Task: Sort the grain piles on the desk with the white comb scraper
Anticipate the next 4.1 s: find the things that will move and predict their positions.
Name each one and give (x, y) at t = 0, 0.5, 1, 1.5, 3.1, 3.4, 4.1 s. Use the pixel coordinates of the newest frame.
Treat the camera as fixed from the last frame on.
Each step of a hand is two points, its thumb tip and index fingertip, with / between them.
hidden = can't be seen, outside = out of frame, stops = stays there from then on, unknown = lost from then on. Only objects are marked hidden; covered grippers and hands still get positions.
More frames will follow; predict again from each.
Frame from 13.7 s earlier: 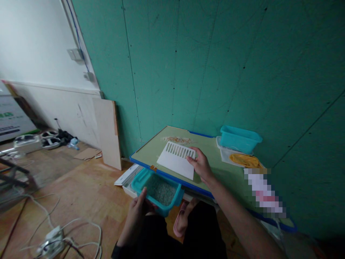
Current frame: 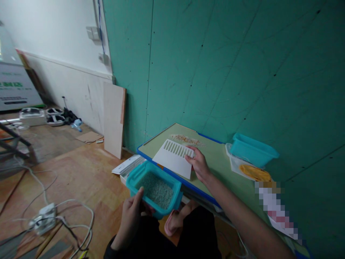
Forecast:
white comb scraper: (174, 158) (242, 182) (219, 167) (200, 151) (185, 143) (180, 148) (208, 155)
right hand: (184, 156)/(187, 147) (252, 188)/(253, 190) (227, 171)/(229, 177) (207, 155)/(209, 158) (191, 145)/(192, 148) (187, 151)/(188, 154) (217, 159)/(217, 163)

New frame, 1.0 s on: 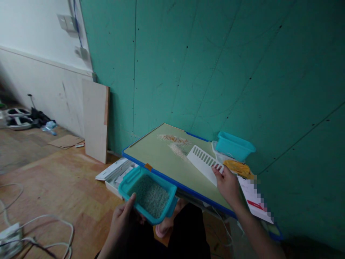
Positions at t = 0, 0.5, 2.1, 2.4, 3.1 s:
white comb scraper: (205, 164) (188, 150) (173, 142) (168, 147) (195, 153)
right hand: (213, 167)/(215, 173) (195, 153)/(197, 157) (179, 144)/(180, 147) (176, 151)/(176, 153) (203, 156)/(204, 161)

